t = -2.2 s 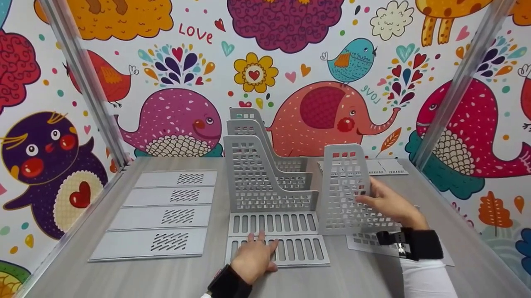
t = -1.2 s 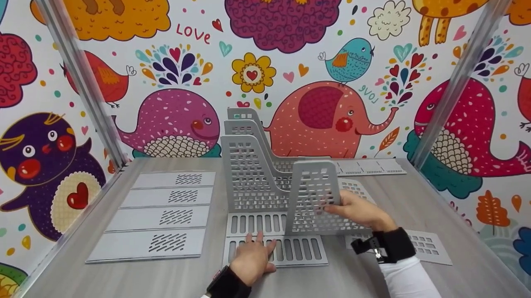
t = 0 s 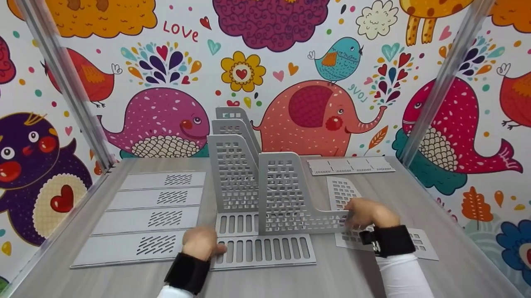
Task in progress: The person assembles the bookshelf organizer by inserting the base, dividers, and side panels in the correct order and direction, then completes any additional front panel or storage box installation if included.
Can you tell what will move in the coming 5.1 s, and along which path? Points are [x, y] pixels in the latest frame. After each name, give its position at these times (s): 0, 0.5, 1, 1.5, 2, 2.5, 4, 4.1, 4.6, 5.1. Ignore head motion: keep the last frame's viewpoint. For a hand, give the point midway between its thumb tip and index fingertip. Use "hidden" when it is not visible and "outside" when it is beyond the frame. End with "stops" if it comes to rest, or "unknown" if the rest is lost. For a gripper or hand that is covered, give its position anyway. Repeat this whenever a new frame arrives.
gray perforated divider panel: [287, 203] [271, 200] [256, 197] [259, 196] [255, 185] stops
gray perforated divider panel: [353, 222] [353, 222] [353, 222] [353, 222] [364, 221] [362, 221] [351, 201] [351, 201] [283, 203] [267, 206]
gray organizer frame with slotted panel and dividers: [247, 187] [247, 187] [247, 187] [273, 176] [271, 174] [270, 171] [267, 167] stops
left hand: [220, 253] [224, 254] [233, 249] [237, 254] [240, 244] [239, 242] [240, 243] stops

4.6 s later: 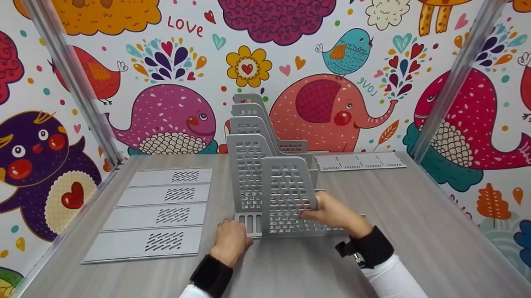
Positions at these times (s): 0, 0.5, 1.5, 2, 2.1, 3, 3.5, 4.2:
gray perforated divider panel: [251, 175] [251, 175] [251, 175] [251, 175] [251, 175] [251, 175] [252, 152] [279, 188]
gray perforated divider panel: [290, 204] [276, 205] [281, 204] [264, 205] [263, 206] [264, 208] [264, 210] [278, 222]
gray organizer frame with slotted panel and dividers: [272, 156] [272, 156] [272, 156] [272, 156] [272, 156] [273, 170] [272, 170] [281, 174]
right hand: [298, 216] [283, 219] [335, 229] [318, 231] [317, 231] [331, 211] [325, 208] [353, 181]

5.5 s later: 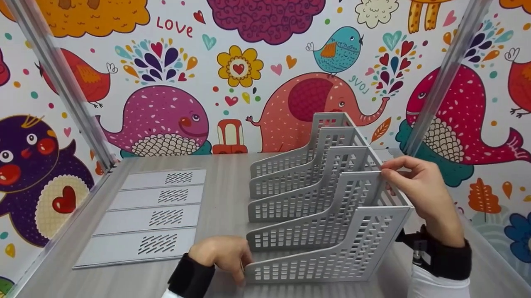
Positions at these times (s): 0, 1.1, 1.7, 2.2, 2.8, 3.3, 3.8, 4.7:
gray perforated divider panel: [336, 222] [331, 230] [350, 225] [353, 226] [343, 231] stops
gray perforated divider panel: [348, 257] [345, 257] [362, 251] [371, 251] [374, 253] stops
gray organizer frame with slotted panel and dividers: [324, 197] [322, 198] [336, 192] [343, 193] stops
gray four-section vented base panel: [150, 214] [156, 216] [207, 226] [234, 230] [234, 229] [230, 227] stops
left hand: [245, 283] [184, 235] [227, 256] [254, 262] [254, 267] [250, 266] stops
right hand: [382, 172] [356, 157] [375, 153] [383, 157] [426, 149] [296, 260] [302, 265] [303, 265]

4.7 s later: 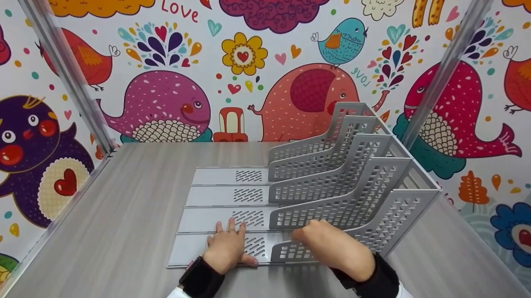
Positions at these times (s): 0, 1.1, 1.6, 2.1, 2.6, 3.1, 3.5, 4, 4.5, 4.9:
gray perforated divider panel: [353, 207] [353, 207] [363, 200] [369, 193] [372, 189] stops
gray perforated divider panel: [373, 237] [391, 222] stops
gray organizer frame with slotted panel and dividers: [343, 183] [349, 178] [344, 184] [347, 181] [349, 178] stops
right hand: [303, 248] [286, 199] [282, 210] unknown

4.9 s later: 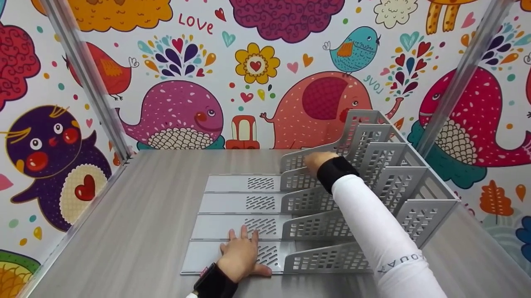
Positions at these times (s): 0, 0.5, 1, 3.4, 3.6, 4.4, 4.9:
gray organizer frame with slotted panel and dividers: [367, 185] [366, 184] [365, 184] [353, 179] stops
right hand: [317, 176] [316, 175] [314, 175] [328, 168] unknown

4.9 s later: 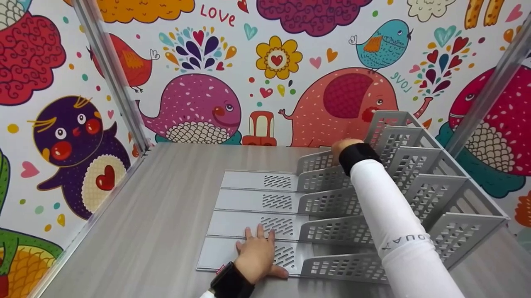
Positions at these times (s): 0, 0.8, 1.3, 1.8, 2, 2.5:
gray organizer frame with slotted panel and dividers: [398, 187] [395, 185] [394, 186] [386, 200] stops
right hand: [342, 167] [340, 167] [345, 163] [330, 152] [320, 131] [404, 76]

